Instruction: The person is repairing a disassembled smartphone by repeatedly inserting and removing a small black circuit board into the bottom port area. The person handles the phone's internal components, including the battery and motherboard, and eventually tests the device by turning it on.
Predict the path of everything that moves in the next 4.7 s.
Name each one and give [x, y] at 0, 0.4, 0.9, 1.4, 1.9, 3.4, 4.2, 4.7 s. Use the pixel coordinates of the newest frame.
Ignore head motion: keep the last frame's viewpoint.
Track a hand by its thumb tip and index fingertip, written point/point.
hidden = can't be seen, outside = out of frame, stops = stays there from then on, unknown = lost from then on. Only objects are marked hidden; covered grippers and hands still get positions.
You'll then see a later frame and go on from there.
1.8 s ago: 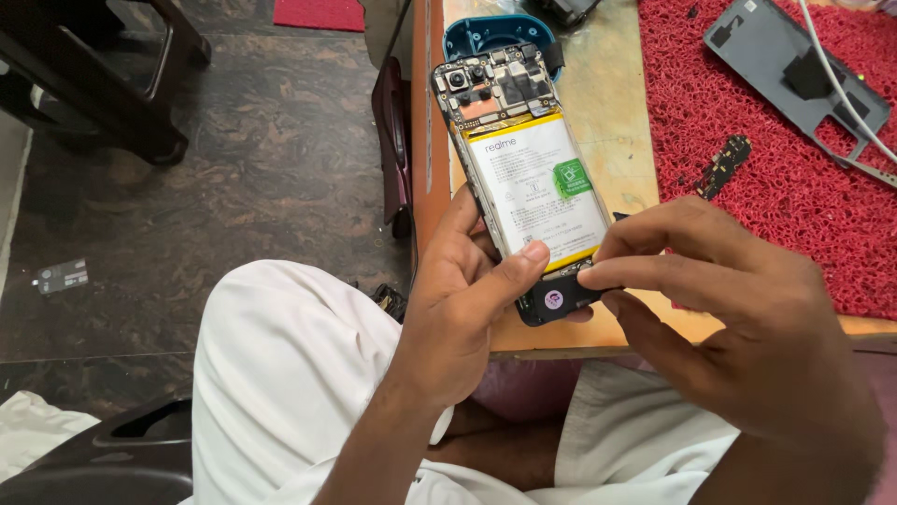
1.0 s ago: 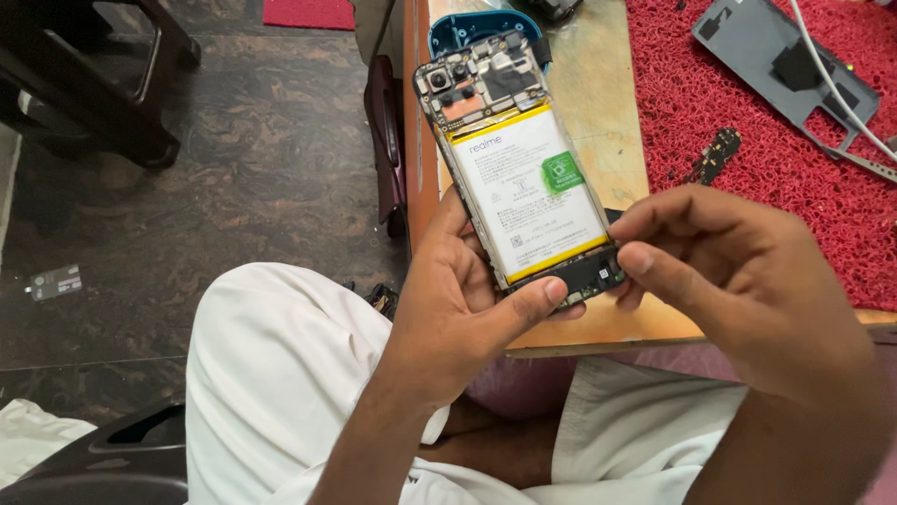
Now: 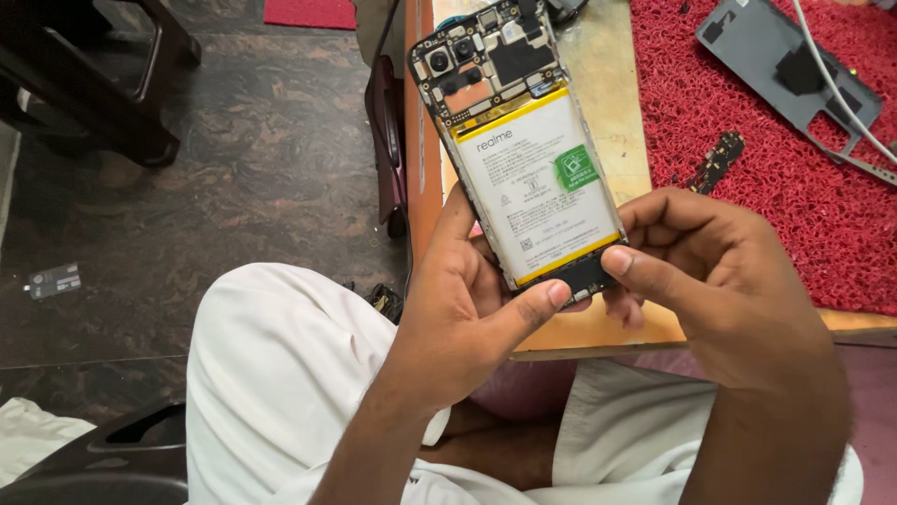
opened smartphone with exposed battery: [519, 154] [517, 155] [517, 162] [508, 164] [509, 168] [582, 227] [569, 199] [520, 182]
small black board cover with round sticker: [575, 278] [568, 283] [553, 292] [547, 295] [547, 300] hidden [605, 343] [576, 329]
left hand: [561, 288]/[519, 169] [557, 289]/[509, 164] [562, 284]/[500, 162] [553, 285]/[499, 184] [557, 284]/[506, 183] [557, 294]/[521, 208] [548, 269]/[539, 202] [533, 254]/[528, 188]
right hand: [611, 264]/[600, 240] [588, 280]/[592, 248] [586, 294]/[588, 252] [584, 295]/[602, 270] [601, 278]/[601, 266] [653, 344]/[636, 322] [634, 347]/[635, 299] [631, 345]/[659, 325]

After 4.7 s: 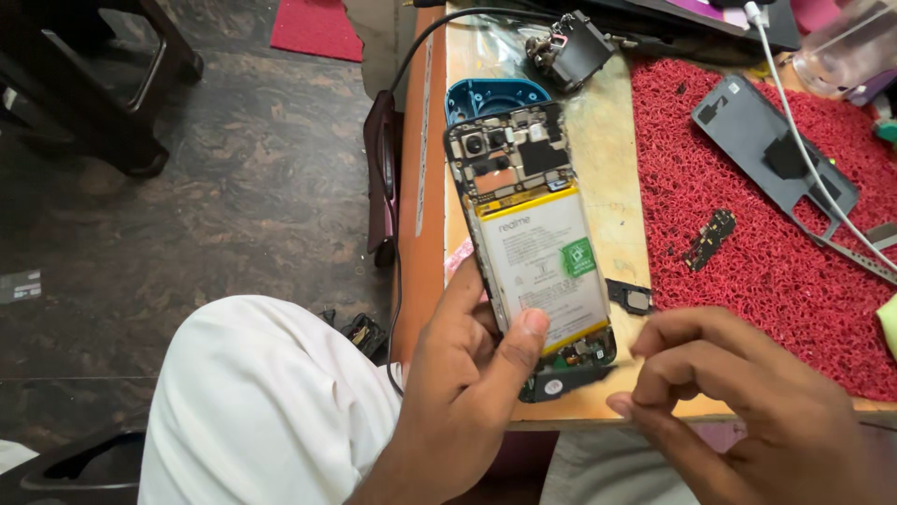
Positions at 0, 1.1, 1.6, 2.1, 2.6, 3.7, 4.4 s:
opened smartphone with exposed battery: [531, 245] [532, 251] [534, 243] [537, 247] [535, 245] [535, 284] [541, 270]
small black board cover with round sticker: [566, 380] [683, 279] stops
left hand: [540, 321]/[537, 251] [539, 310]/[535, 237] [554, 318]/[546, 252] [556, 318]/[548, 247] [562, 312]/[550, 246] [549, 342]/[535, 265] [558, 328]/[549, 251]
right hand: [627, 413]/[656, 396] [731, 307]/[736, 283] [592, 347]/[606, 327] [604, 340]/[624, 334] [594, 350]/[606, 330] [810, 296]/[786, 273] [726, 318]/[731, 291]

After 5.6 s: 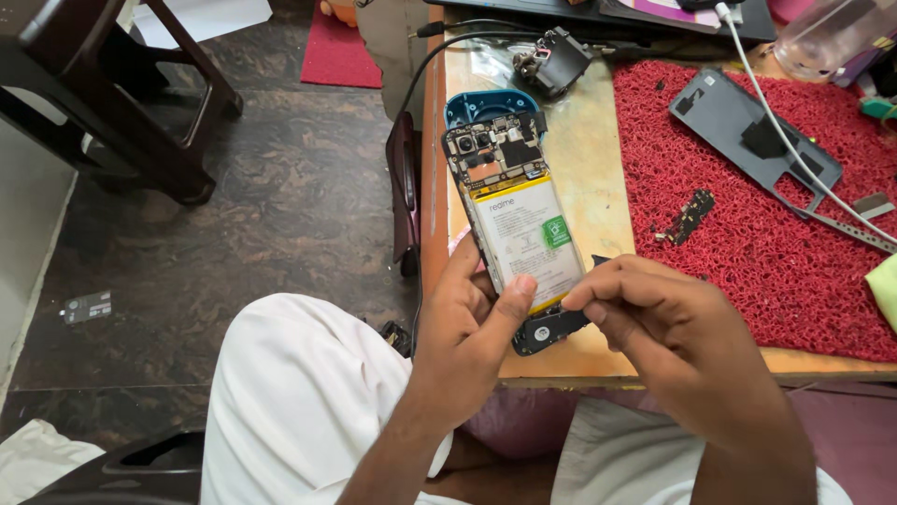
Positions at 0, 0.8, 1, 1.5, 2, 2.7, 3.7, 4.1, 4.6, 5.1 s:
opened smartphone with exposed battery: [517, 231] [521, 232] [515, 226] [519, 224] [525, 224] [524, 212] [520, 217] [527, 218] [527, 218] [532, 225]
small black board cover with round sticker: [554, 328] [552, 330] [553, 319] [558, 315] [559, 315] [550, 310] [550, 317] [556, 313] [558, 316] [571, 313]
left hand: [529, 283]/[525, 225] [537, 291]/[528, 227] [558, 326]/[521, 224] [555, 331]/[514, 219] [562, 348]/[518, 214] [554, 331]/[507, 212] [551, 318]/[508, 217] [548, 316]/[517, 216] [550, 317]/[504, 209] [541, 319]/[527, 219]
right hand: [590, 319]/[569, 306] [586, 314]/[564, 298] [585, 310]/[566, 288] [603, 313]/[584, 288] [592, 298]/[579, 275] [592, 304]/[585, 253] [586, 297]/[581, 278] [593, 291]/[589, 274] [598, 295]/[577, 270] [583, 301]/[558, 274]

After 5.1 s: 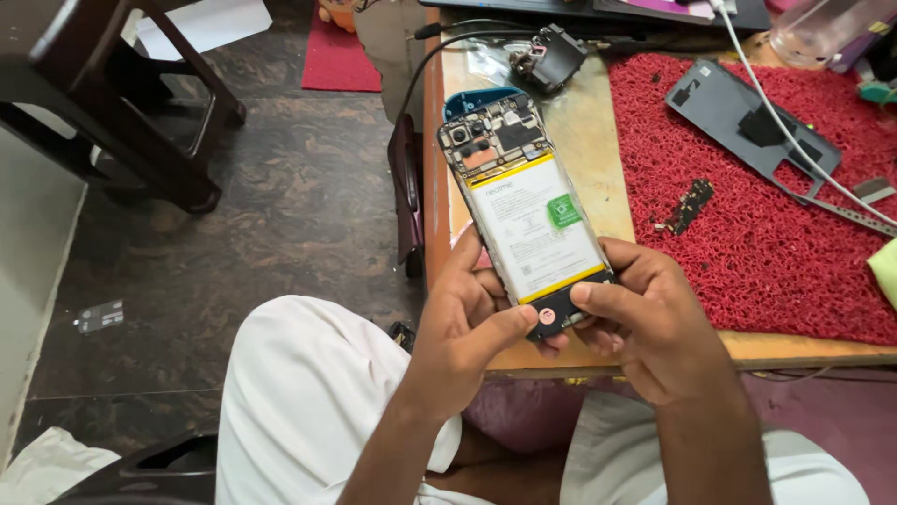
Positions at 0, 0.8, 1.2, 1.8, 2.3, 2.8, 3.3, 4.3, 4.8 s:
opened smartphone with exposed battery: [524, 217] [433, 316] [409, 327] [605, 212] [584, 220] [606, 217] [614, 220] [566, 205] [399, 378]
small black board cover with round sticker: [568, 306] [508, 427] [492, 433] [613, 358] [595, 365] [594, 361] [589, 357] [572, 329] [505, 484]
left hand: [534, 309]/[518, 212] [417, 400]/[508, 242] [379, 374]/[507, 225] [530, 416]/[566, 309] [535, 391]/[558, 310] [529, 385]/[555, 298] [542, 381]/[554, 297] [543, 337]/[548, 282] [415, 417]/[528, 415]
right hand: [576, 291]/[552, 266] [535, 365]/[528, 326] [531, 394]/[487, 317] [652, 352]/[614, 304] [628, 369]/[592, 312] [596, 365]/[595, 307] [592, 365]/[599, 313] [602, 316]/[583, 269] [542, 411]/[505, 367]

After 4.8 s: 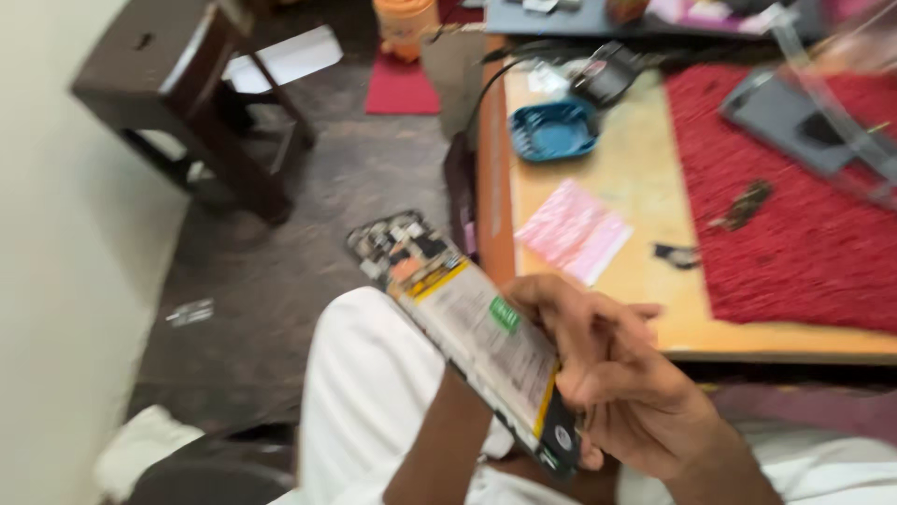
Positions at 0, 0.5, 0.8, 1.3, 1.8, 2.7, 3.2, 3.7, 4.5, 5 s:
opened smartphone with exposed battery: [469, 337] [474, 335] [531, 306] [684, 375] [712, 360] [726, 358] stops
small black board cover with round sticker: [562, 428] [598, 440] hidden hidden hidden hidden hidden hidden hidden hidden
left hand: [492, 353]/[586, 358] [527, 402]/[561, 358] [573, 412]/[571, 302] [657, 474]/[699, 367] [683, 449]/[716, 371] [708, 451]/[726, 378] stops
right hand: [593, 378]/[559, 340] [605, 361]/[567, 370] [691, 315]/[655, 249] [784, 390]/[694, 204] [795, 371]/[746, 198] [816, 371]/[758, 201] [823, 366]/[762, 201] [825, 370]/[767, 203] [818, 375]/[768, 203] [820, 370]/[758, 204]

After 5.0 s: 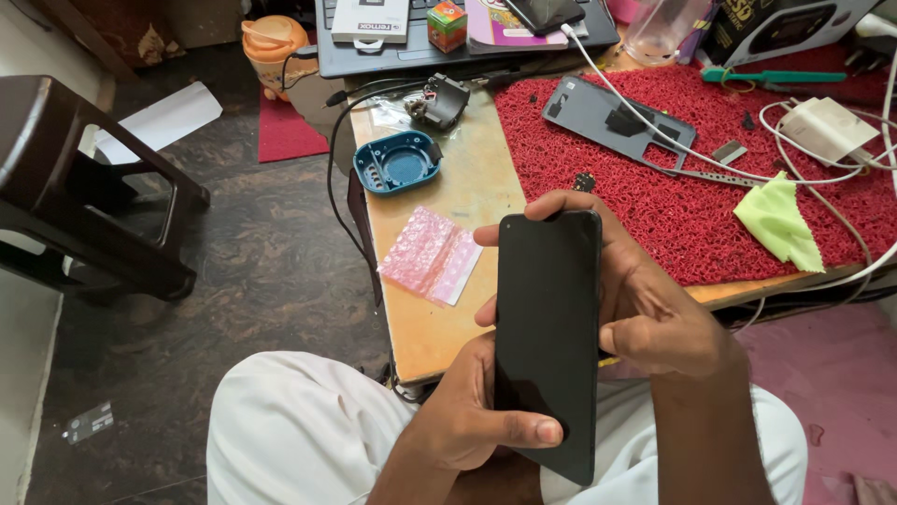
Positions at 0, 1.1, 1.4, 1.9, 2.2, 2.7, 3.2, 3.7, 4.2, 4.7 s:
opened smartphone with exposed battery: [548, 345] [536, 358] [554, 310] [523, 280] [522, 279] [500, 289] [485, 299] stops
small black board cover with round sticker: hidden hidden hidden [463, 351] [448, 337] hidden hidden hidden hidden hidden
left hand: [550, 432]/[566, 357] [508, 445]/[551, 373] [500, 382]/[549, 314] [431, 301]/[521, 292] [504, 303]/[500, 297] [485, 314]/[478, 292] [475, 310]/[470, 286] [472, 317]/[473, 292] [474, 321]/[474, 296] [477, 320]/[476, 299]
right hand: [597, 342]/[537, 206] [555, 313]/[511, 218] [589, 268]/[578, 199] [564, 246]/[578, 205] [555, 249]/[571, 210] [549, 277]/[559, 221] [545, 293]/[515, 269] [545, 292]/[510, 272] stops

